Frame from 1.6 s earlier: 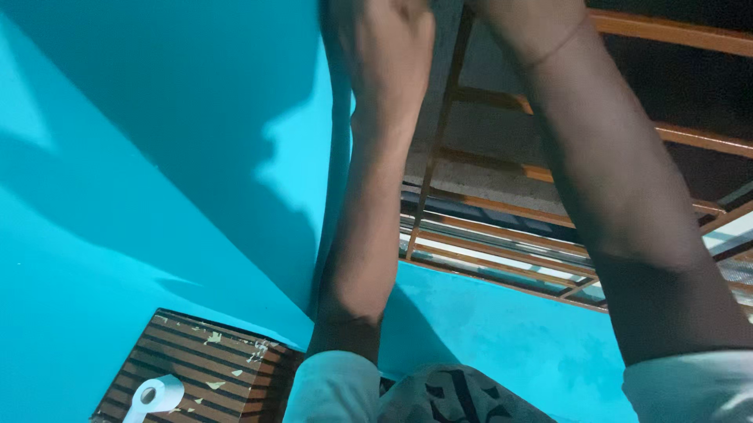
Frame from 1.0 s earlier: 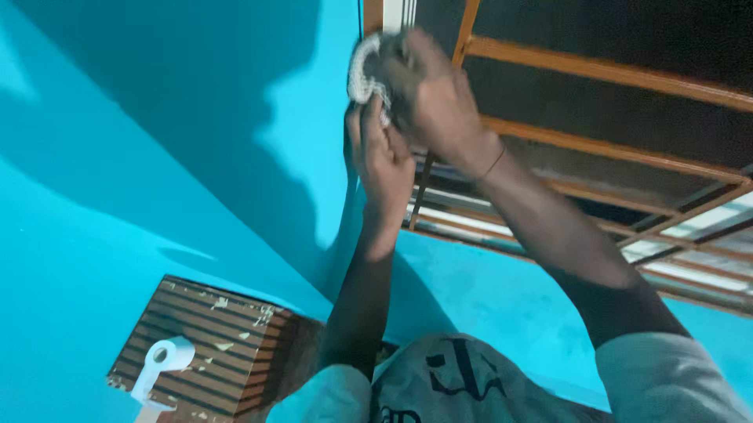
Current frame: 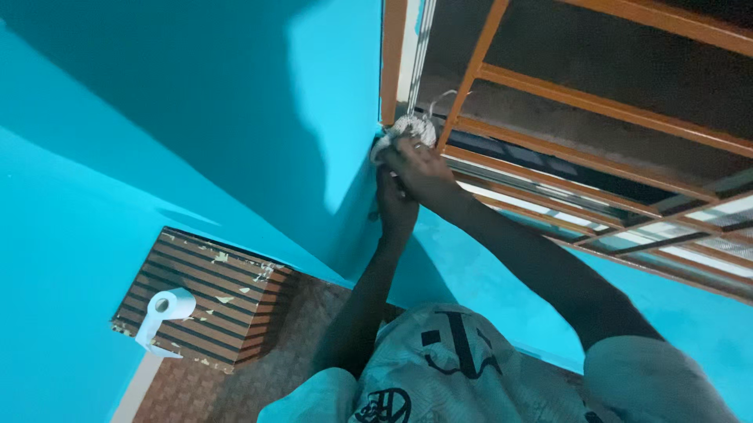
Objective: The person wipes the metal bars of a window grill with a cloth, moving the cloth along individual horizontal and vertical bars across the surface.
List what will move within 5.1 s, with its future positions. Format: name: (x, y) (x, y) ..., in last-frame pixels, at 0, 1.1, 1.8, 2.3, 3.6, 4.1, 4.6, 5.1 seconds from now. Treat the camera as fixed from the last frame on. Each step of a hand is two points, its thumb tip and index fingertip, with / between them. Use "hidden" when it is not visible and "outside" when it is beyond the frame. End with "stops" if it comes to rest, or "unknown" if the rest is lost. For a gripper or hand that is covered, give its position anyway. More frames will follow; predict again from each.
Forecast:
white frayed cleaning cloth: (406, 134) (407, 181) hidden hidden outside outside outside outside
left hand: (415, 182)/(399, 162) (412, 199)/(394, 182) outside outside outside outside outside outside
right hand: (396, 179)/(386, 159) (426, 197)/(415, 179) outside outside outside outside outside outside

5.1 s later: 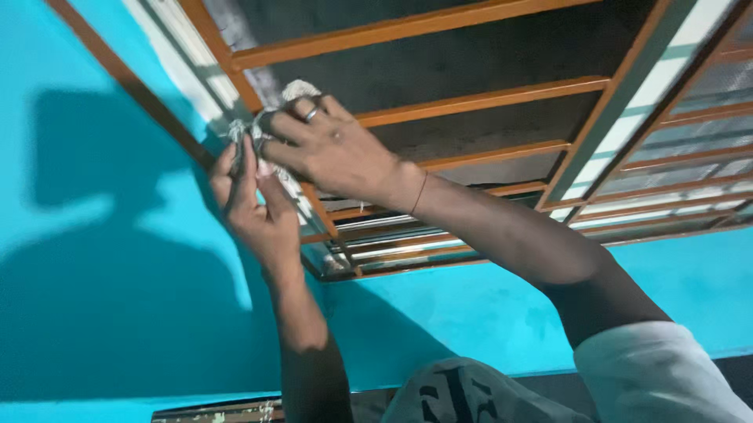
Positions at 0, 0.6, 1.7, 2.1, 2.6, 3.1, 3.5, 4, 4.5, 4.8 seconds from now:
white frayed cleaning cloth: (271, 127) (544, 88) (523, 148) (348, 167) (611, 128) (422, 171) (282, 193) (479, 179) (486, 183) (461, 203)
left hand: (267, 166)/(250, 135) (531, 133)/(551, 94) (502, 184)/(535, 153) (331, 214)/(328, 188) (595, 173)/(618, 137) (418, 211)/(416, 190) (301, 222)/(291, 210) (484, 216)/(488, 194) (469, 228)/(479, 201) (463, 234)/(463, 218)
right hand: (290, 157)/(271, 143) (553, 128)/(550, 114) (533, 183)/(528, 175) (357, 220)/(349, 207) (615, 163)/(617, 156) (449, 206)/(440, 198) (328, 216)/(316, 205) (511, 195)/(502, 169) (507, 214)/(502, 202) (492, 231)/(491, 222)

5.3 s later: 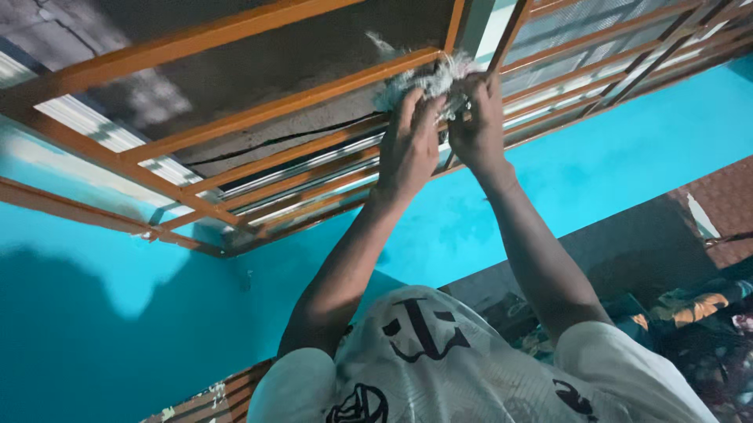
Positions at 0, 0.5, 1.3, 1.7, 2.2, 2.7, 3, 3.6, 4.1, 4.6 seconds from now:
white frayed cleaning cloth: (435, 82) (303, 165) (431, 131) (350, 162) (454, 89) (413, 159) (291, 194) (450, 146) (478, 130) (324, 197)
left hand: (433, 124)/(440, 103) (298, 200)/(293, 183) (424, 165)/(431, 151) (351, 185)/(351, 177) (430, 142)/(432, 123) (404, 181)/(408, 173) (283, 214)/(278, 209) (431, 172)/(435, 164) (471, 161)/(470, 156) (317, 210)/(318, 204)
right hand: (456, 114)/(456, 87) (320, 188)/(300, 178) (446, 157)/(439, 142) (373, 179)/(361, 168) (464, 124)/(459, 109) (432, 176)/(418, 168) (310, 210)/(291, 205) (456, 170)/(449, 165) (485, 147)/(488, 137) (350, 209)/(344, 201)

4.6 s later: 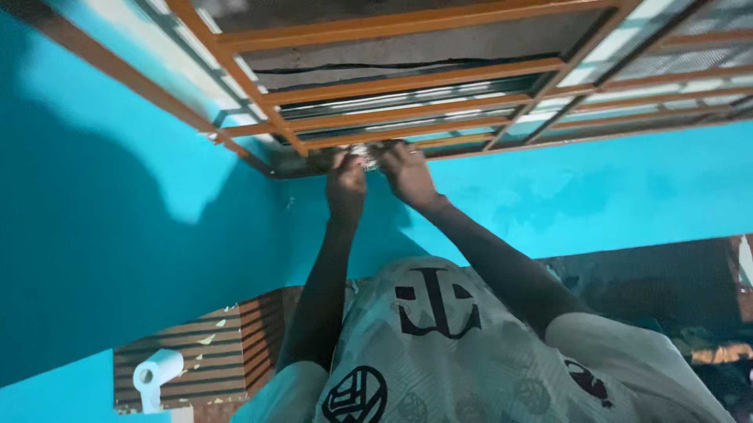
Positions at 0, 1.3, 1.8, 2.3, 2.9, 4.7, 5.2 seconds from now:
white frayed cleaning cloth: (366, 154) (401, 168) (505, 158) (505, 139) (552, 77) hidden hidden
left hand: (357, 166)/(358, 160) (384, 179)/(384, 171) (485, 185)/(491, 163) (490, 166)/(495, 148) (525, 133)/(541, 107) unknown
right hand: (390, 172)/(384, 163) (414, 185)/(399, 170) (511, 171)/(511, 161) (512, 150)/(514, 130) (544, 106)/(559, 80) unknown

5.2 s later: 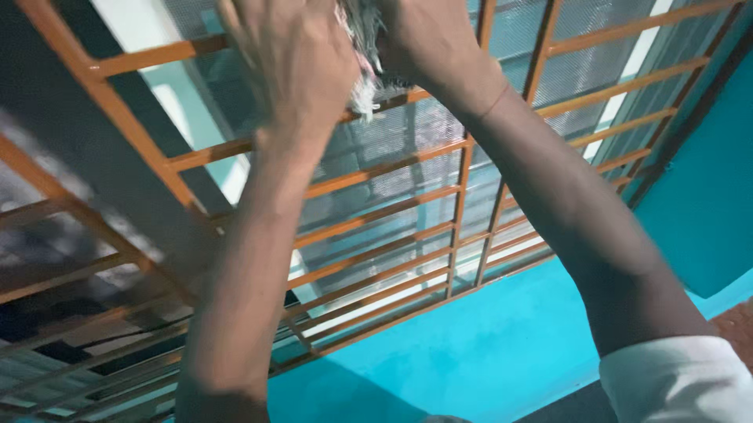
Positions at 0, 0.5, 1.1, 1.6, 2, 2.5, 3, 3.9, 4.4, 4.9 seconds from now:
white frayed cleaning cloth: (367, 53) (382, 35) (401, 14) (335, 71) (206, 113) (477, 50) (253, 96) (502, 48) (376, 72) (187, 155)

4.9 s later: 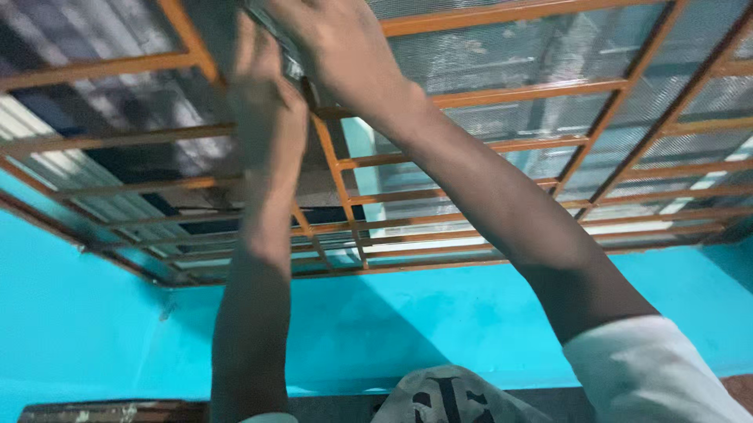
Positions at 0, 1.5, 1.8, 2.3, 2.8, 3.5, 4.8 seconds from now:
white frayed cleaning cloth: (282, 47) (357, 79) (386, 82) (702, 68) (613, 111) (383, 147) (296, 129)
left hand: (277, 61)/(278, 23) (342, 146)/(360, 121) (383, 142)/(393, 127) (655, 78)/(693, 59) (599, 155)/(624, 139) (357, 188)/(363, 181) (276, 160)/(259, 135)
right hand: (314, 38)/outside (386, 132)/(370, 106) (420, 137)/(406, 103) (709, 75)/(717, 40) (634, 140)/(642, 117) (393, 190)/(375, 176) (286, 166)/(254, 142)

